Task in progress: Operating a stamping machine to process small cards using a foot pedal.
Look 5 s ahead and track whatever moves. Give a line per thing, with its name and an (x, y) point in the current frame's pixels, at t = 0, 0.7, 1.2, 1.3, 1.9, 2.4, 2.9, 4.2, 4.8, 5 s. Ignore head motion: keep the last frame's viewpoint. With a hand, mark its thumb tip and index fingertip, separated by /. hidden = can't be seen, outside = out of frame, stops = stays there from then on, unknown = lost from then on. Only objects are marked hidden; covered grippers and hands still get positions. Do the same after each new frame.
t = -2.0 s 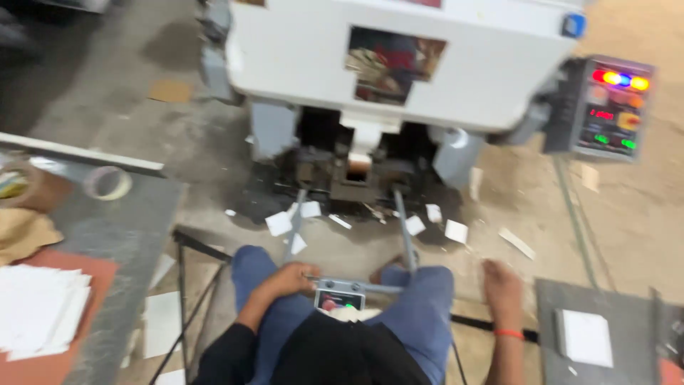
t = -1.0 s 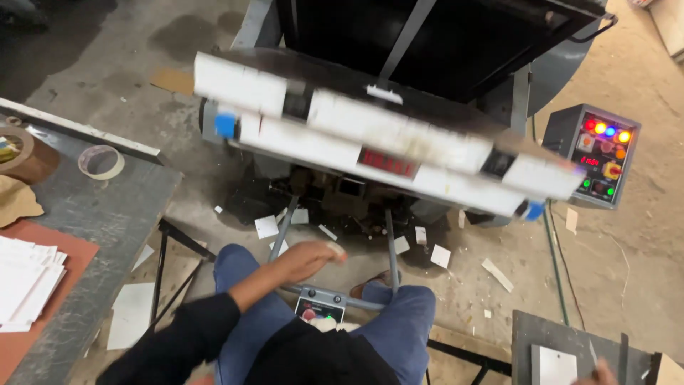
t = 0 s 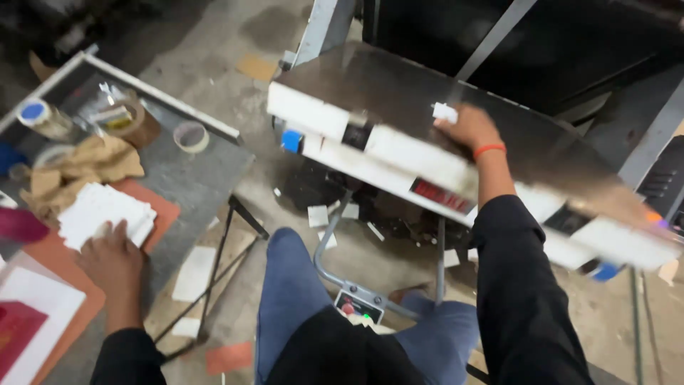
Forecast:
small white card: (115, 217) hidden hidden hidden (129, 207) hidden hidden hidden hidden hidden
small white card: (446, 113) hidden hidden hidden (429, 173) (176, 182) (136, 223) (136, 223) (136, 223) hidden
small white card: outside outside outside outside (450, 188) (443, 148) hidden (450, 134) (295, 218) (158, 202)
small white card: hidden hidden hidden hidden outside outside outside (657, 351) (432, 168) (450, 145)
left hand: (125, 239)/(125, 228) (357, 271)/(362, 262) (357, 252)/(360, 248) (358, 253)/(363, 250) (425, 225)/(426, 190) (179, 210)/(174, 199) (227, 224)/(227, 217) (423, 264)/(424, 264) (287, 236)/(290, 223) (165, 230)/(162, 219)
right hand: (436, 119)/(449, 106) outside outside outside (454, 214)/(452, 196) (429, 155)/(443, 150) (484, 267)/(484, 258) (646, 377)/(648, 363) (435, 184)/(430, 172) (440, 158)/(449, 151)

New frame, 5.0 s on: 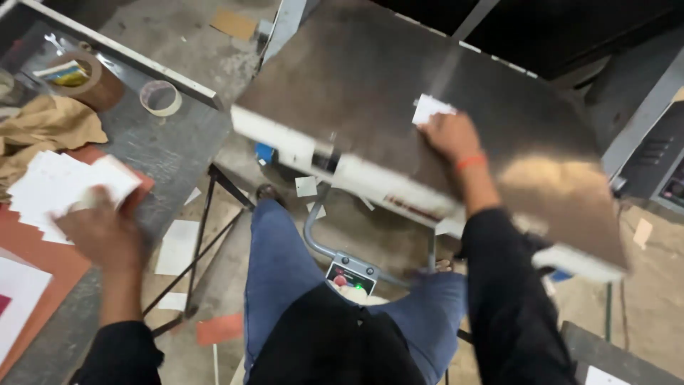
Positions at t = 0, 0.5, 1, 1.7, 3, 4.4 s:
small white card: (109, 182) (91, 207) (91, 207) (91, 207) hidden hidden
small white card: (433, 111) hidden hidden (79, 208) stops
small white card: (606, 378) (606, 378) outside hidden hidden (89, 217)
small white card: hidden hidden hidden outside outside (582, 254)
left hand: (121, 213)/(116, 201) (197, 221)/(194, 209) (347, 252)/(348, 242) (393, 249)/(400, 243) (183, 219)/(183, 209) (443, 205)/(446, 200)
right hand: (422, 126)/(431, 118) (506, 271)/(507, 264) (598, 384)/outside unknown

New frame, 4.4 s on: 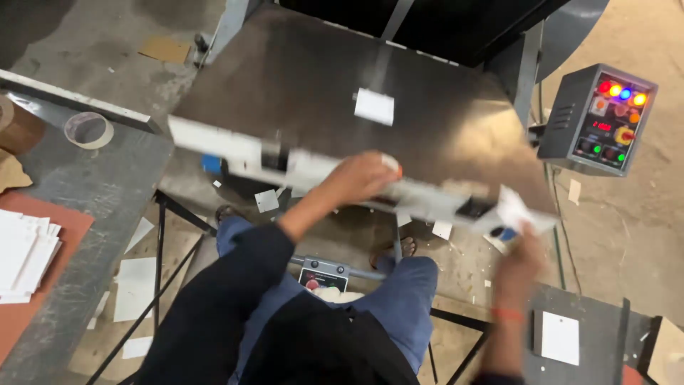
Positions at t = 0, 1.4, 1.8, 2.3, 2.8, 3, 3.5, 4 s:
small white card: (514, 210) hidden hidden hidden (343, 146) (287, 203) (28, 241) hidden
small white card: (560, 339) (560, 339) (560, 341) (573, 334) (365, 159) (356, 148) (395, 41) hidden
left hand: (389, 187)/(392, 183) (270, 230)/(270, 223) (311, 269)/(316, 266) (308, 235)/(311, 230) (353, 204)/(349, 164) (284, 237)/(289, 214) (48, 276)/(47, 280) (290, 253)/(289, 247)
right hand: (522, 242)/(524, 227) (553, 304)/(559, 312) (552, 347)/(561, 355) (580, 347)/(577, 343) (379, 180)/(375, 162) (357, 169)/(350, 155) (390, 55)/(396, 39) (540, 302)/(557, 310)

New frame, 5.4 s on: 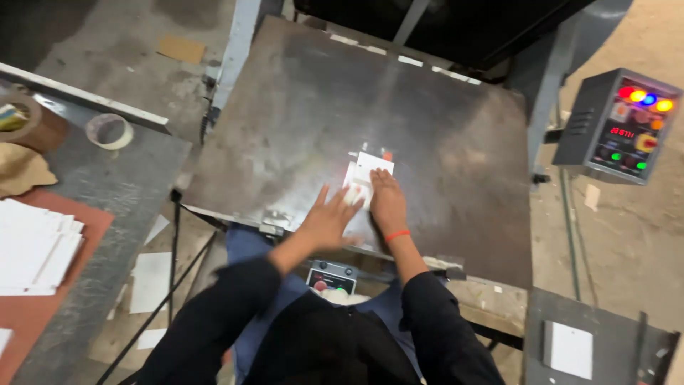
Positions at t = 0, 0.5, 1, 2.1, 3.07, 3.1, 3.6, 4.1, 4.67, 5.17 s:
small white card: (358, 188) (38, 236) (50, 249) (50, 249) hidden hidden hidden hidden hidden hidden
small white card: (374, 168) (386, 90) hidden (392, 76) (10, 255) (12, 258) (33, 275) stops
small white card: (571, 350) (571, 350) (571, 350) hidden (377, 99) (381, 91) hidden hidden (392, 76) (348, 205)
small white card: hidden hidden hidden (570, 374) (570, 374) (570, 374) (570, 374) (582, 367) (639, 328) (370, 171)
left hand: (357, 236)/(359, 196) (52, 269)/(47, 253) (224, 231)/(224, 219) (355, 254)/(359, 249) (43, 278)/(41, 265) (45, 279)/(42, 267) (238, 241)/(238, 234) (317, 274)/(314, 265) (355, 248)/(360, 246) (351, 255)/(354, 216)
right hand: (383, 185)/(378, 170) (377, 106)/(388, 96) (549, 294)/(552, 294) unknown

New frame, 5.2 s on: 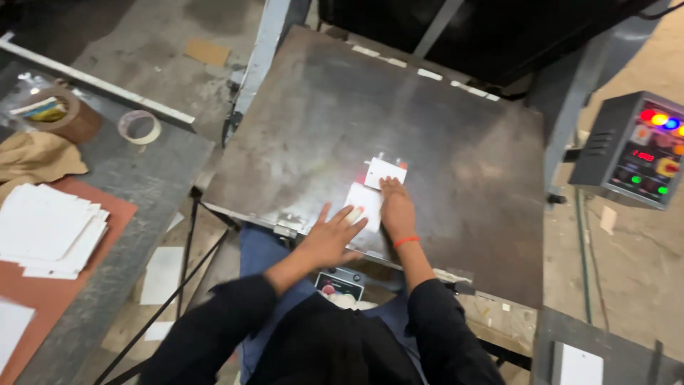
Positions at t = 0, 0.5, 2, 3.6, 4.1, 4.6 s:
small white card: (362, 205) (52, 226) (22, 209) stops
small white card: (386, 174) (414, 97) hidden hidden hidden hidden
left hand: (360, 257)/(365, 219) (70, 246)/(63, 238) (326, 263)/(331, 258) (233, 211)/(232, 202) (316, 260)/(313, 255) (362, 232)/(368, 227)
right hand: (389, 195)/(382, 179) (403, 102)/(416, 89) (593, 331)/(596, 315) unknown

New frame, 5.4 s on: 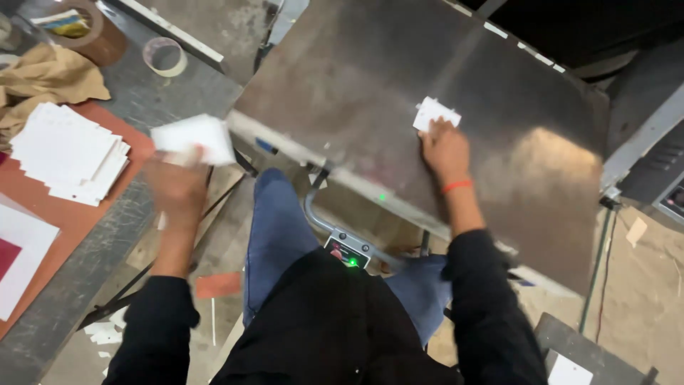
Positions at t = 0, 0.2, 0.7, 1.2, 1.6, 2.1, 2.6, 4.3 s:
small white card: (193, 140) (83, 147) (108, 160) (108, 160) (108, 160) (108, 160) (108, 160) hidden
small white card: (436, 115) (467, 74) hidden hidden hidden (437, 138) (194, 147) (88, 176)
small white card: (570, 372) (570, 372) (570, 372) outside outside (485, 161) (447, 114) hidden
left hand: (200, 164)/(200, 155) (101, 164)/(97, 154) (243, 184)/(245, 174) (346, 234)/(345, 229) (345, 222)/(350, 218) (434, 184)/(439, 158) (195, 173)/(197, 162) (365, 241)/(373, 234)
right hand: (425, 133)/(433, 120) (453, 91)/(471, 78) (567, 368)/outside outside outside (473, 194)/(474, 174) (431, 128)/(439, 122) unknown

